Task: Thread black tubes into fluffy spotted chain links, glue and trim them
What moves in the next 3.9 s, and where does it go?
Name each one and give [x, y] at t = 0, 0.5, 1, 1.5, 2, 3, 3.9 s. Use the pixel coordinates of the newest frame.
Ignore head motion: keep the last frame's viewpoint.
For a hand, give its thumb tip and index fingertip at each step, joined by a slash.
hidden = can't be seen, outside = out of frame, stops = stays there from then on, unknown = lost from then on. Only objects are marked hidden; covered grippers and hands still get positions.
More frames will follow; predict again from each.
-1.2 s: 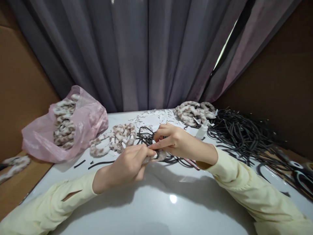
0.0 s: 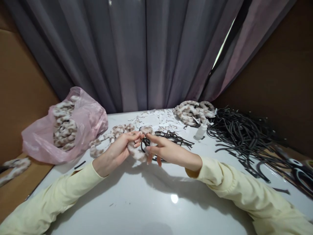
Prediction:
fluffy spotted chain link: [138, 149] [149, 155] [153, 161] [155, 159] [152, 164] [149, 166] [143, 152]
black tube: [142, 144] hidden hidden hidden [152, 139] [150, 140] [144, 144]
left hand: [143, 136]/[142, 137] [144, 143]/[145, 143] [148, 151]/[151, 155] [149, 157]/[161, 155] [149, 150]/[152, 148] [149, 142]/[148, 142] [147, 135]/[142, 136]
right hand: [147, 147]/[143, 134] [150, 146]/[155, 153] [165, 145]/[161, 151] [158, 146]/[150, 150] [159, 135]/[151, 137] [153, 144]/[151, 149] [145, 145]/[145, 153]

